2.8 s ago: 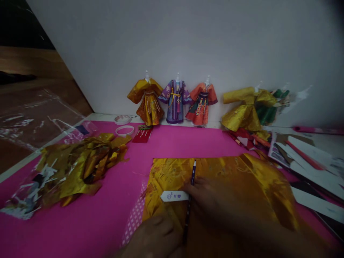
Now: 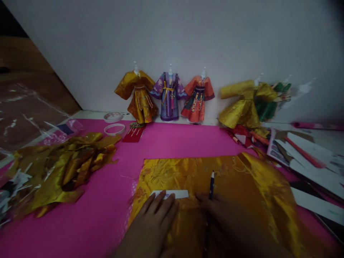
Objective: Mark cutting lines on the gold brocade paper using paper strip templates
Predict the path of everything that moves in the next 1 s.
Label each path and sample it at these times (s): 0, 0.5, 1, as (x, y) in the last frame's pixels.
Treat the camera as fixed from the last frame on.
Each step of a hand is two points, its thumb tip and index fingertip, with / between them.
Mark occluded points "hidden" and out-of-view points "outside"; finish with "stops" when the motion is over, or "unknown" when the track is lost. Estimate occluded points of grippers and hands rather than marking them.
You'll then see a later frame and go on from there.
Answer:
dark marking pencil: (209, 211) (206, 215) (193, 199)
left hand: (170, 251)/(180, 205) (173, 247)/(179, 206) (175, 246)/(181, 220)
right hand: (204, 217)/(190, 205) (205, 215)/(196, 212) (192, 198)/(189, 202)

